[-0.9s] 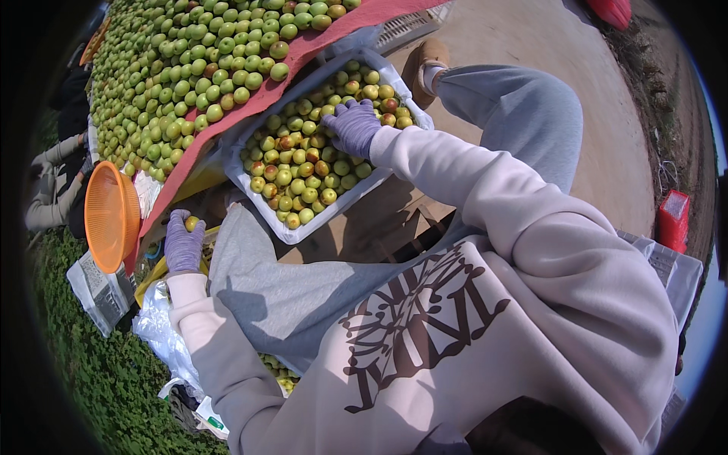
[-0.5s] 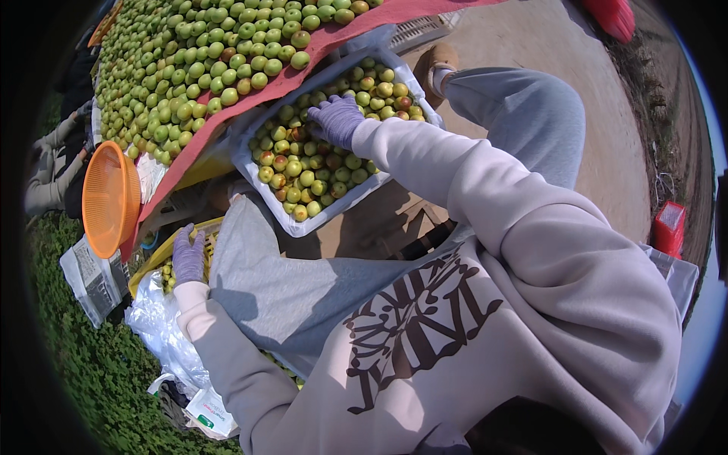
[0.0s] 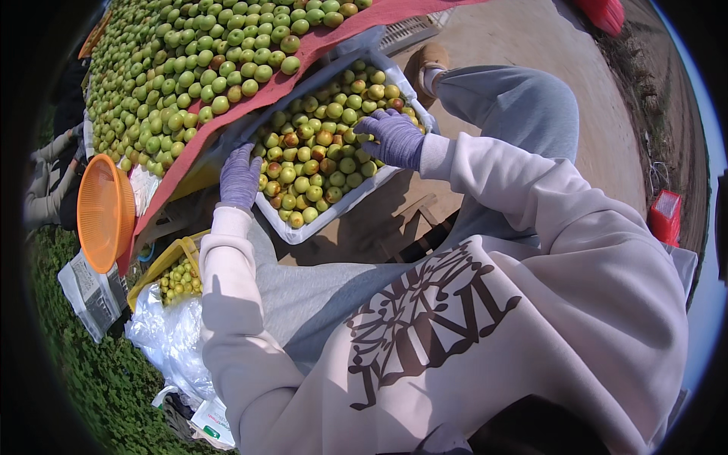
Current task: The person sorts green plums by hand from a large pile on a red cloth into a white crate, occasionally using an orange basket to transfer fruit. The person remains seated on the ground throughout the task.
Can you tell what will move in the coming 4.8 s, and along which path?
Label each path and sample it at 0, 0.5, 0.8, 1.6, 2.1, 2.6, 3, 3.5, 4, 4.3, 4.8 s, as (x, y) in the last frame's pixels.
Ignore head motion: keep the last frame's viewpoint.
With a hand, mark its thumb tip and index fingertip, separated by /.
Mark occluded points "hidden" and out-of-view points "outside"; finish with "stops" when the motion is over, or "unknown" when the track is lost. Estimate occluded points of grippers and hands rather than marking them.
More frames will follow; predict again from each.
left hand: (259, 160)/(249, 142) (279, 125)/(264, 104) (279, 133)/(264, 110) (275, 136)/(256, 117) (293, 188)/(286, 173) (303, 179)/(295, 165) (293, 183)/(288, 171) (289, 186)/(281, 173) (293, 188)/(284, 175) (291, 189)/(282, 177) (288, 192)/(280, 178)
right hand: (367, 147)/(360, 132) (376, 143)/(372, 133) (376, 133)/(373, 125) (388, 105)/(385, 100) outside outside outside (341, 140)/(329, 119) (340, 135)/(335, 115) (343, 134)/(337, 125) outside

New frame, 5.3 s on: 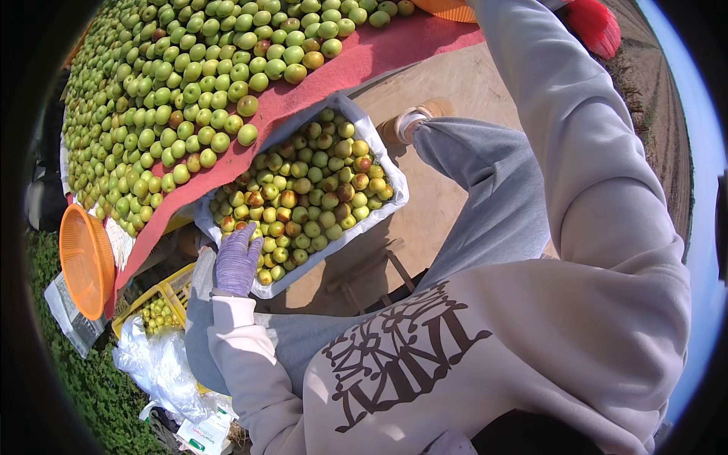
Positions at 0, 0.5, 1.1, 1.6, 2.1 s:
green plum: hidden hidden (382, 131) (398, 145) hidden
left hand: (258, 242)/(252, 225) (260, 241)/(252, 225) (314, 189)/(317, 171) (318, 173)/(318, 145) (316, 172)/(319, 154)
right hand: outside (325, 173)/(311, 161) (380, 125)/(371, 123) (391, 131)/(386, 135) (392, 130)/(387, 136)

